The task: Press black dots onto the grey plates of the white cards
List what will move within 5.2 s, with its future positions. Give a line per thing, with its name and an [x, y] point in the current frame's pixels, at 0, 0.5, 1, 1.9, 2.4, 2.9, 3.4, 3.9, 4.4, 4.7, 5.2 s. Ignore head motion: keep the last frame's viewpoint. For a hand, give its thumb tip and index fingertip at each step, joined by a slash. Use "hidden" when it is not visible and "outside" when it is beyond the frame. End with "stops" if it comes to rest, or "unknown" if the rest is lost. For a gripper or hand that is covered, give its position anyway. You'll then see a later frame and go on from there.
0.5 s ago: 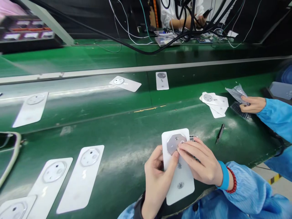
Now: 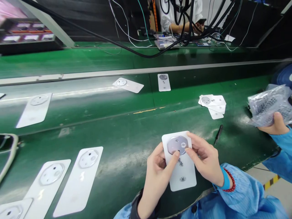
white card with grey plate: [179, 161] [177, 162] [144, 162] [179, 169] [178, 169] [177, 168] [167, 168] [139, 166] [176, 166] [178, 166] [176, 168]
clear sheet of black dots: [187, 148] [185, 149] [183, 150] [183, 158] [183, 157] [184, 160] [180, 157] [180, 153] [177, 148] [176, 145] [176, 145]
left hand: [180, 151]/[177, 144] [179, 152]/[176, 148] [142, 145]/[129, 135] [180, 153]/[182, 148] [179, 155]/[182, 147] [178, 158]/[183, 151] [170, 152]/[175, 149] [138, 155]/[122, 138] [169, 156]/[173, 160] [171, 159]/[175, 168] [170, 162]/[174, 172]
right hand: [187, 151]/[185, 135] [183, 150]/[180, 136] [183, 151]/[181, 144] [183, 147]/[179, 146] [183, 150]/[179, 152] [184, 152]/[180, 154] [185, 145]/[184, 148] [190, 148]/[187, 149] [182, 151]/[175, 153] [179, 153]/[172, 156] [181, 163]/[167, 160]

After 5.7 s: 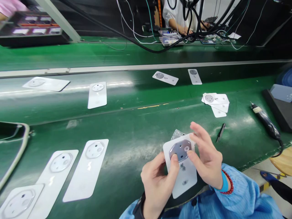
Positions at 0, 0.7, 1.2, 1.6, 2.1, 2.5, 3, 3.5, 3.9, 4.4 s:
white card with grey plate: [181, 165] [199, 135] [225, 105] [220, 106] stops
clear sheet of black dots: [178, 135] [178, 135] [178, 135] [178, 135] [178, 135] [178, 135] [178, 135] [179, 157] [182, 141] [183, 140]
white card with grey plate: [166, 78] [166, 78] [166, 78] [172, 80] [172, 81] [173, 82] [142, 122] [143, 124] stops
white card with grey plate: [195, 77] [195, 77] [195, 77] [199, 77] [201, 74] [203, 70] [174, 121] [149, 138] [162, 150] [176, 154]
left hand: [174, 156]/[179, 158] [184, 123]/[183, 122] [173, 100]/[174, 100] [179, 81]/[174, 75] unknown
right hand: [190, 153]/[189, 138] [197, 133]/[198, 116] [219, 97]/[220, 95] [198, 80]/[201, 78] unknown

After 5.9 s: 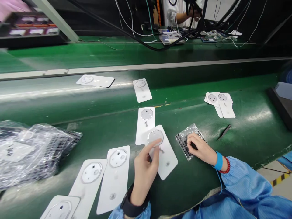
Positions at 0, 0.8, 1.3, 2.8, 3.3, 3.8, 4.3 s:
clear sheet of black dots: [191, 141] [191, 133] [191, 133] [191, 133] [191, 133] [191, 133] [191, 137]
white card with grey plate: [161, 152] [176, 157] [176, 161] [179, 160] [178, 159] [178, 160] [162, 155]
left hand: [163, 147]/[161, 139] [175, 156]/[177, 151] [177, 153]/[176, 154] [180, 153]/[178, 149] [178, 153]/[177, 149] [180, 153]/[178, 151] [163, 145]/[159, 143]
right hand: [189, 145]/[190, 149] [182, 150]/[180, 152] [182, 150]/[179, 152] [185, 149]/[183, 134] [185, 150]/[184, 136] [185, 150]/[184, 135] [188, 140]/[185, 127]

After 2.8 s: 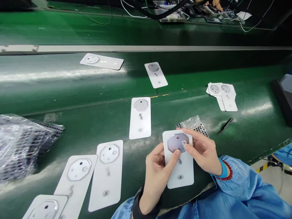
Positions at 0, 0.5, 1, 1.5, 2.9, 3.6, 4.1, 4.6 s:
clear sheet of black dots: [193, 128] [193, 128] [193, 128] [192, 133] [191, 135] [190, 139] [192, 140] [194, 133]
white card with grey plate: [178, 158] [177, 158] [177, 159] [159, 151] [181, 152] [181, 156] [180, 157] [165, 159]
left hand: [179, 151]/[177, 146] [178, 150]/[176, 145] [179, 150]/[177, 148] [160, 141]/[155, 138] [186, 138]/[189, 140] [185, 139]/[189, 143] [186, 141]/[189, 147] [160, 143]/[148, 128]
right hand: [185, 147]/[183, 131] [185, 148]/[185, 133] [185, 147]/[185, 132] [188, 135]/[185, 121] [189, 134]/[187, 136] [189, 137]/[187, 140] [188, 138]/[189, 142] [196, 131]/[196, 134]

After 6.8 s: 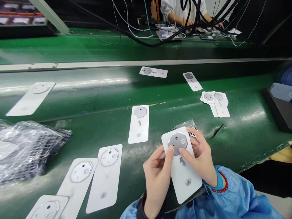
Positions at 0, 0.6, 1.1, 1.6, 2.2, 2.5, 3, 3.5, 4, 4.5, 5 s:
clear sheet of black dots: [186, 128] [186, 128] [186, 128] [186, 128] [184, 135] [181, 140] [181, 145] [180, 146] [184, 146] [187, 151] [187, 151]
white card with grey plate: [182, 164] [251, 109] [227, 105] stops
white card with grey plate: [193, 82] [193, 82] [195, 79] [198, 80] [148, 128] [170, 137] [175, 143] [176, 142] [162, 142] [172, 146] [171, 148]
left hand: [174, 147]/[176, 145] [176, 126]/[174, 121] [171, 134]/[172, 130] [170, 131]/[170, 128] [148, 132]/[145, 122] [175, 136]/[175, 135] [177, 137]/[180, 138] [177, 136]/[179, 142] [160, 137]/[150, 124] [170, 142]/[168, 135] [171, 140]/[168, 137]
right hand: [181, 149]/[186, 130] [219, 100]/[223, 94] [199, 84]/[202, 81] [200, 74]/[201, 75] [176, 133]/[175, 130] [178, 134]/[174, 133] [178, 137]/[175, 138] [178, 141]/[174, 142] [186, 133]/[181, 134] [178, 138]/[171, 139] [179, 145]/[168, 139]

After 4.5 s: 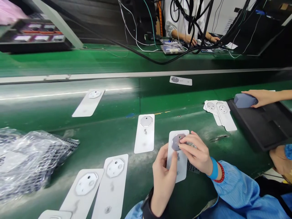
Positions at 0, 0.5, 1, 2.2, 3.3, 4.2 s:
white card with grey plate: [178, 156] [177, 158] [179, 158] [183, 157] [146, 151] [140, 149]
white card with grey plate: [181, 80] [181, 80] [181, 80] [181, 80] [192, 79] [199, 80]
left hand: [177, 152]/[175, 144] [178, 149]/[174, 146] [179, 151]/[175, 149] [181, 152]/[178, 148] [143, 142]/[142, 146] [142, 143]/[144, 147]
right hand: [185, 148]/[178, 149] [186, 155]/[176, 148] [182, 149]/[183, 143] [183, 149]/[186, 144] [197, 82]/[198, 80] [200, 82]/[203, 80]

